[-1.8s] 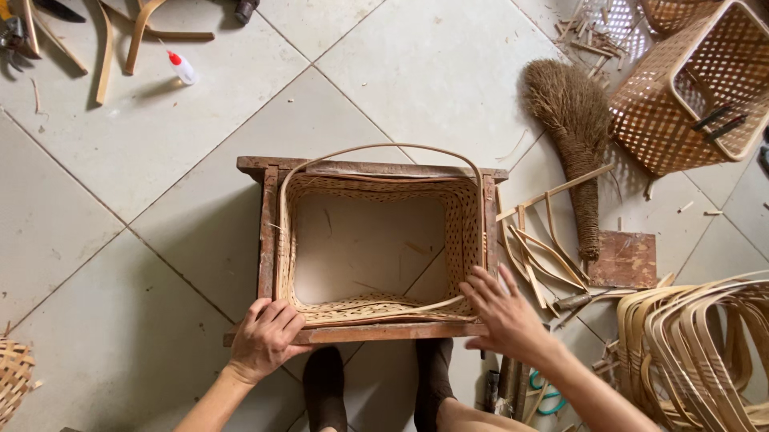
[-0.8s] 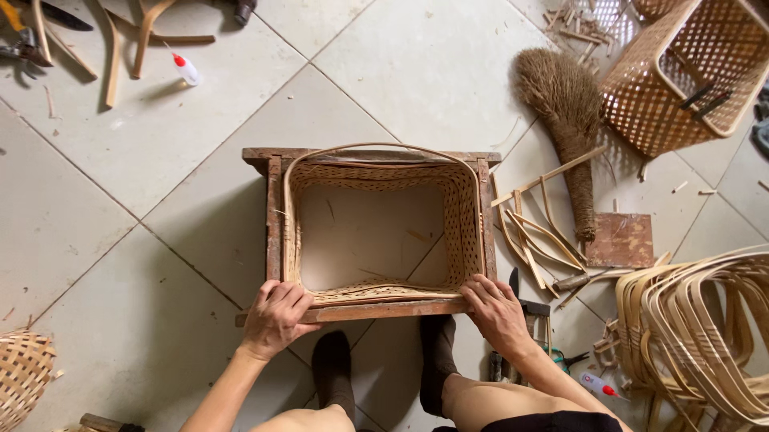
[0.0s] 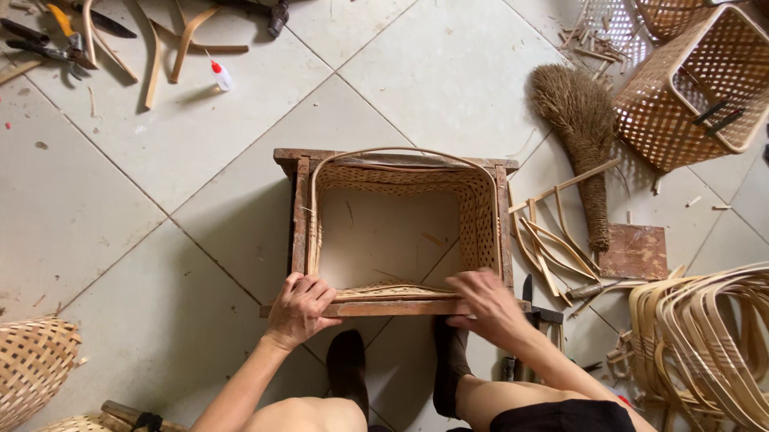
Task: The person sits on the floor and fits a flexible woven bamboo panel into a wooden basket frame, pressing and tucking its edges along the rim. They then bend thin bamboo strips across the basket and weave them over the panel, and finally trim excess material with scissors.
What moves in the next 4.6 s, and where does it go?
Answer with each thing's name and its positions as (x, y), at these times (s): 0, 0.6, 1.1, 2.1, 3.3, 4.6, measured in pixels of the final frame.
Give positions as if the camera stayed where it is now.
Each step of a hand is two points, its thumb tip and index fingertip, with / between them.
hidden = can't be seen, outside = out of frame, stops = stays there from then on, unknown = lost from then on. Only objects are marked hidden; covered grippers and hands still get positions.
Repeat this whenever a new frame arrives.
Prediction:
rectangular wooden frame: (399, 233) (401, 227) (409, 219) (401, 250) (394, 270) (405, 274)
woven bamboo panel: (404, 233) (406, 231) (409, 224) (404, 256) (402, 270) (402, 270)
thin bamboo rim hoop: (405, 223) (409, 218) (415, 210) (406, 240) (397, 267) (409, 275)
left hand: (337, 324)/(331, 293) (345, 311)/(336, 284) (359, 296)/(348, 270) (353, 337)/(336, 312) (302, 227)/(290, 227) (314, 236)/(286, 237)
right hand: (452, 316)/(445, 281) (485, 304)/(481, 280) (472, 290)/(491, 275) (535, 336)/(519, 304) (393, 212)/(390, 207) (408, 247)/(405, 238)

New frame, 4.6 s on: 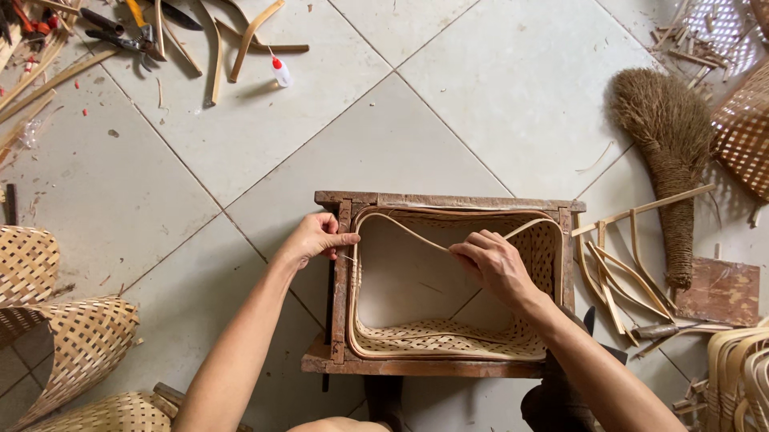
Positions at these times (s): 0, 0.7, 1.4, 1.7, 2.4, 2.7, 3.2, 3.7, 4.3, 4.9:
thin bamboo rim hoop: (454, 288) (458, 287) (447, 291) (449, 293) (454, 283) (457, 282) (446, 283) (438, 280) (445, 279) (448, 287)
left hand: (357, 236)/(329, 234) (360, 235)/(334, 233) (445, 234)/(463, 211) (460, 240)/(468, 233) (469, 232)/(473, 234) (472, 229)/(477, 229) (471, 244)/(470, 247) (463, 244)/(461, 250) (469, 235)/(462, 233) (466, 237)/(459, 234)
right hand: (456, 257)/(454, 248) (453, 247)/(452, 241) (465, 243)/(459, 225) (552, 259)/(573, 254) (574, 291)/(587, 281) (578, 293)/(587, 281) (570, 290)/(579, 277) (569, 275)/(572, 276) (568, 285)/(581, 289) (571, 373)/(548, 337)

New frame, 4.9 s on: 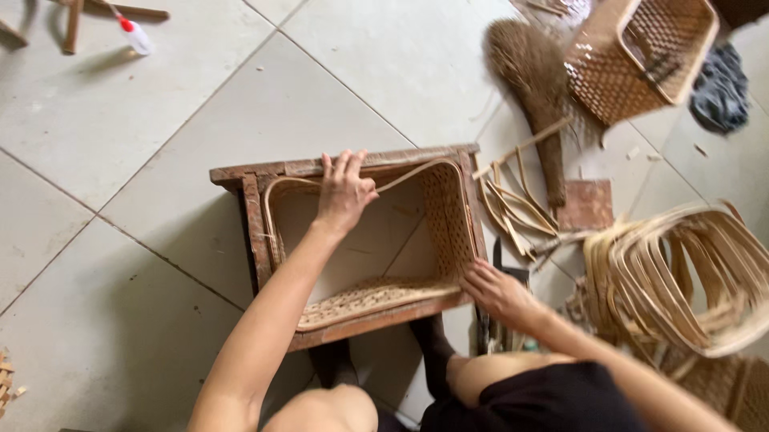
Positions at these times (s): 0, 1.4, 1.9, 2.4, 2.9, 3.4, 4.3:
rectangular wooden frame: (358, 246) (360, 273) (365, 273) (362, 272) (356, 284) (350, 291) (347, 294)
woven bamboo panel: (365, 246) (363, 275) (368, 275) (365, 273) (358, 284) (352, 293) (349, 294)
thin bamboo rim hoop: (365, 247) (363, 275) (367, 274) (365, 272) (359, 281) (353, 288) (351, 289)
left hand: (375, 197)/(367, 195) (381, 220)/(351, 180) (384, 223)/(352, 182) (382, 221)/(351, 182) (380, 221)/(349, 186) (379, 223)/(348, 191) (372, 223)/(346, 197)
right hand: (479, 296)/(458, 271) (351, 352)/(360, 337) (343, 360)/(354, 345) (342, 354)/(355, 340) (340, 356)/(349, 343) (337, 358)/(341, 342) (335, 361)/(341, 343)

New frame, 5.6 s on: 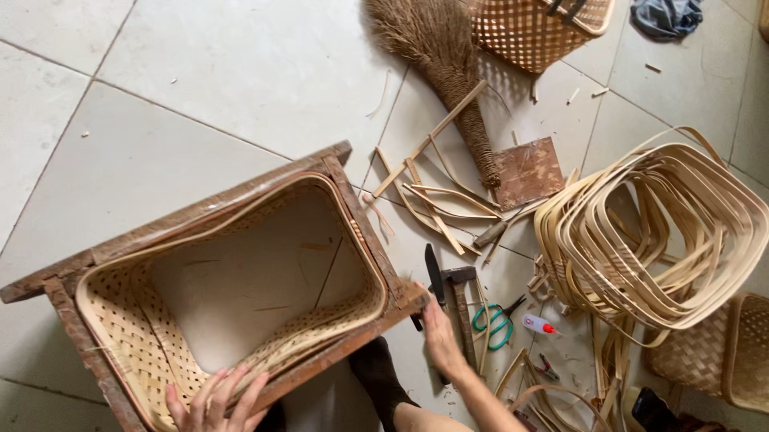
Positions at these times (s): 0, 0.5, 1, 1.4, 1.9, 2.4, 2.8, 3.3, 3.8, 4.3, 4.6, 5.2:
rectangular wooden frame: (228, 300) (228, 286) (250, 280) (254, 277) (256, 277) (254, 280) (261, 266) (276, 239) (276, 233) (276, 232) (277, 233) (282, 235)
woven bamboo panel: (231, 302) (230, 289) (251, 279) (257, 277) (259, 276) (256, 278) (263, 265) (277, 239) (278, 232) stops
thin bamboo rim hoop: (231, 301) (230, 287) (250, 278) (257, 275) (258, 275) (256, 277) (263, 264) (277, 239) (278, 232) stops
black-bladed knife with wooden handle: (439, 294) (436, 288) (461, 299) (443, 281) (451, 278) (438, 327) (454, 319) (309, 325) (307, 318) (301, 315) (316, 335) (334, 305)
left hand: (267, 419)/(264, 373) (298, 354)/(300, 335) (323, 339)/(334, 322) (335, 339)/(335, 318) (334, 333)/(335, 314) (328, 327)/(324, 315) (298, 326)/(295, 313) (231, 379)/(221, 354) (229, 364)/(227, 341) (230, 366)/(224, 342) (232, 371)/(225, 344) (250, 359)/(243, 338)
right hand: (430, 306)/(421, 287) (426, 279)/(441, 259) (430, 281)/(415, 262) (372, 305)/(367, 290) (379, 310)/(373, 288) (386, 325)/(368, 296) (398, 324)/(373, 292) (256, 354)/(237, 339) (266, 349)/(245, 331) (260, 344)/(250, 328) (274, 356)/(241, 330) (288, 332)/(266, 319)

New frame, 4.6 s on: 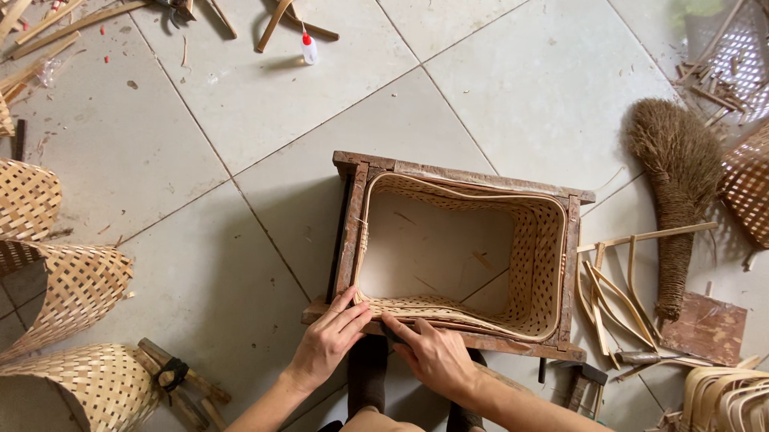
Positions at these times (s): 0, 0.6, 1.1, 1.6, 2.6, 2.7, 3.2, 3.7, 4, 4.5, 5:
rectangular wooden frame: (459, 256) (459, 259) (456, 260) (457, 260) (449, 260) (447, 261) (447, 274) stops
woven bamboo panel: (461, 256) (462, 259) (459, 260) (460, 261) (452, 261) (451, 263) stops
thin bamboo rim hoop: (461, 256) (462, 259) (459, 260) (460, 261) (452, 261) (451, 263) stops
black-bladed knife with wooden handle: (451, 360) (482, 345) (470, 369) (490, 374) (606, 408) stops
left hand: (357, 335)/(370, 311) (375, 337)/(382, 316) (387, 325)/(393, 315) (350, 309)/(350, 311) (353, 287)/(344, 289) (351, 289)/(342, 290) (356, 291)/(341, 293) (350, 299)/(335, 299) (348, 307)/(341, 308) stops
right hand: (397, 348)/(386, 310) (426, 339)/(409, 315) (419, 351)/(409, 315) (441, 356)/(407, 316) (536, 321)/(534, 305) (467, 319)/(460, 308) (427, 325)/(430, 320) (427, 322)/(432, 321) (410, 320)/(420, 318) stops

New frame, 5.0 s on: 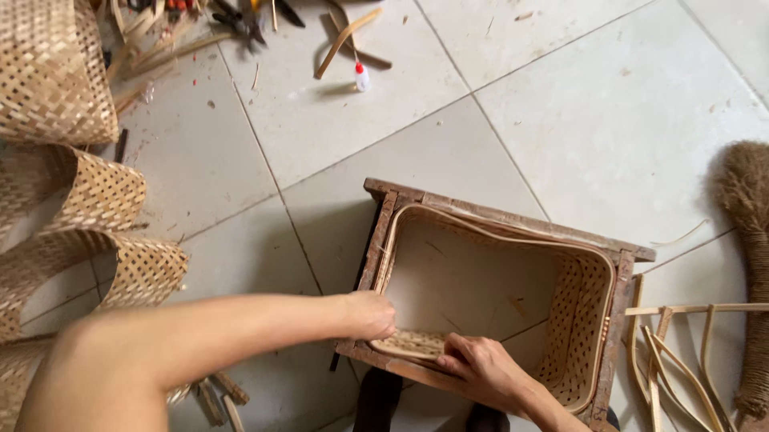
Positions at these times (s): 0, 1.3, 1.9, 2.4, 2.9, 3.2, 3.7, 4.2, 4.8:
rectangular wooden frame: (493, 310) (481, 304) (459, 311) (434, 276) (442, 251) (451, 229) (447, 253) (459, 256) (460, 310)
woven bamboo panel: (495, 308) (484, 305) (462, 313) (437, 278) (442, 248) (450, 224) (448, 247) (459, 253) (462, 308)
thin bamboo rim hoop: (495, 308) (484, 305) (462, 313) (437, 278) (442, 248) (451, 221) (448, 244) (459, 251) (462, 308)
long bamboo strip with bent end: (704, 308) (704, 308) (704, 308) (704, 308) (733, 319) outside outside (688, 375) (756, 381)
left hand: (381, 331)/(374, 328) (406, 212)/(392, 208) (442, 419)/(464, 366) (394, 356)/(425, 321) (452, 369)/(472, 329) (498, 341)/(499, 323) (435, 368)/(434, 338) (503, 338)/(506, 328) (536, 267)/(535, 256)
right hand: (442, 359)/(456, 361) (505, 251)/(501, 236) outside/(623, 414) (586, 422)/(554, 388) (607, 303)/(607, 292) (738, 314)/(751, 300) outside (617, 277)/(615, 263) (756, 236)/(705, 224)

